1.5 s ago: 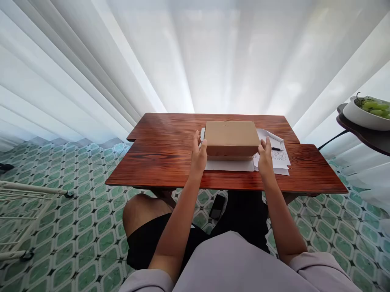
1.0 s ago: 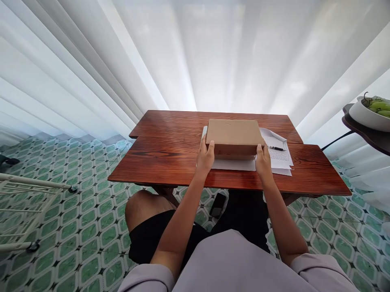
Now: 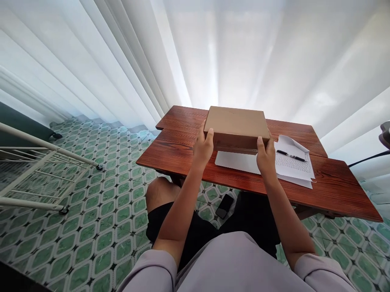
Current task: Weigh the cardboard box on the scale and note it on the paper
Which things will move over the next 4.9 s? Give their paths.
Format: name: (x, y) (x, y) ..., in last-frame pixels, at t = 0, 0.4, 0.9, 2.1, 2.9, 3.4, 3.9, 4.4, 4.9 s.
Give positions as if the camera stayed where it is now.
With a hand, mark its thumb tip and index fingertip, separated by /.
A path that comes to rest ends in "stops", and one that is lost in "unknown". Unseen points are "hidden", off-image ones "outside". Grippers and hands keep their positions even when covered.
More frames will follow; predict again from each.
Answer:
brown cardboard box: (236, 128) (209, 126) (193, 135) (189, 141) stops
black pen: (291, 156) (291, 156) (291, 156) (291, 156) (291, 156) (291, 156) (291, 156) (290, 155) (305, 166)
left hand: (210, 130)/(207, 121) (181, 130)/(178, 122) (165, 138)/(163, 129) (164, 146)/(161, 138) (249, 159)/(255, 154) (282, 188)/(284, 186) (290, 193)/(298, 191) (288, 195)/(297, 190) (288, 193)/(293, 190)
right hand: (260, 136)/(264, 127) (229, 133)/(235, 122) (211, 139)/(216, 130) (209, 148)/(212, 135) (248, 172)/(244, 177) (278, 192)/(275, 197) (302, 161)/(296, 158) (295, 155)/(294, 156) (288, 156)/(286, 164)

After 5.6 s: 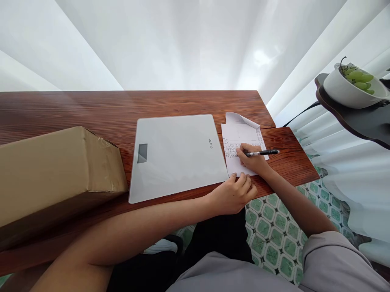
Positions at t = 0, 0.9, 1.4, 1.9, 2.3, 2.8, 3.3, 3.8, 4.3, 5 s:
black pen: (258, 153) (259, 153) (258, 152) (260, 150) (269, 146) (270, 142) (251, 139) (246, 136) stops
left hand: (247, 196)/(249, 187) (247, 196)/(249, 187) (246, 197)/(249, 187) (247, 196)/(249, 187) (247, 196)/(249, 187) (246, 195)/(247, 186) (243, 191)/(245, 185) (240, 188)/(244, 183) (240, 188)/(244, 185) (243, 190)/(244, 187)
right hand: (237, 149)/(244, 157) (237, 149)/(245, 158) (238, 148)/(244, 157) (238, 149)/(244, 157) (245, 141)/(247, 151) (264, 129)/(265, 129) (254, 139)/(254, 131) (252, 139)/(252, 133) (252, 135)/(253, 132) (254, 131)/(256, 131)

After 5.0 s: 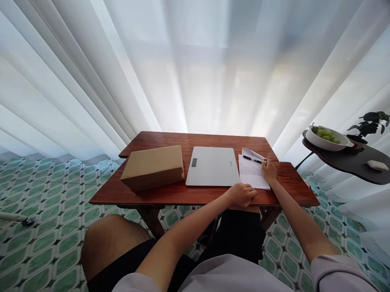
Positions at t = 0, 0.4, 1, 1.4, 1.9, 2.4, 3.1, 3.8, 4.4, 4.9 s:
brown cardboard box: (154, 168) (154, 168) (154, 168) (154, 168) (154, 168) (160, 167) (159, 166) (174, 151) (210, 145) (222, 151)
left hand: (251, 198)/(251, 197) (253, 200)/(252, 198) (229, 190)/(229, 188) (148, 165)/(157, 154) (123, 166)/(121, 156) (132, 168)/(124, 165) (132, 168)/(124, 165) (144, 161)/(142, 150) (183, 151)/(182, 140) (200, 153)/(198, 144)
right hand: (261, 160)/(264, 162) (270, 160)/(268, 163) (272, 160)/(269, 164) (265, 155)/(263, 158) (191, 158)/(194, 151) (174, 161)/(183, 156) (171, 163)/(180, 155) (185, 165)/(201, 143) (219, 158)/(231, 141) (232, 160)/(240, 147)

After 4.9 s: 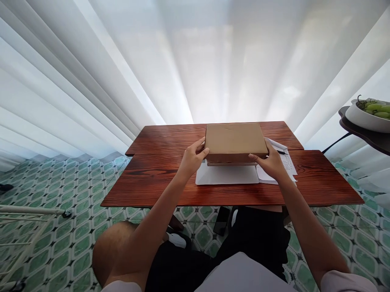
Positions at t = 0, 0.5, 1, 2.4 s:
left hand: (210, 148)/(205, 137) (208, 153)/(206, 142) (217, 161)/(202, 145) (207, 171)/(198, 159)
right hand: (249, 154)/(258, 137) (246, 157)/(255, 141) (244, 165)/(252, 147) (260, 166)/(267, 151)

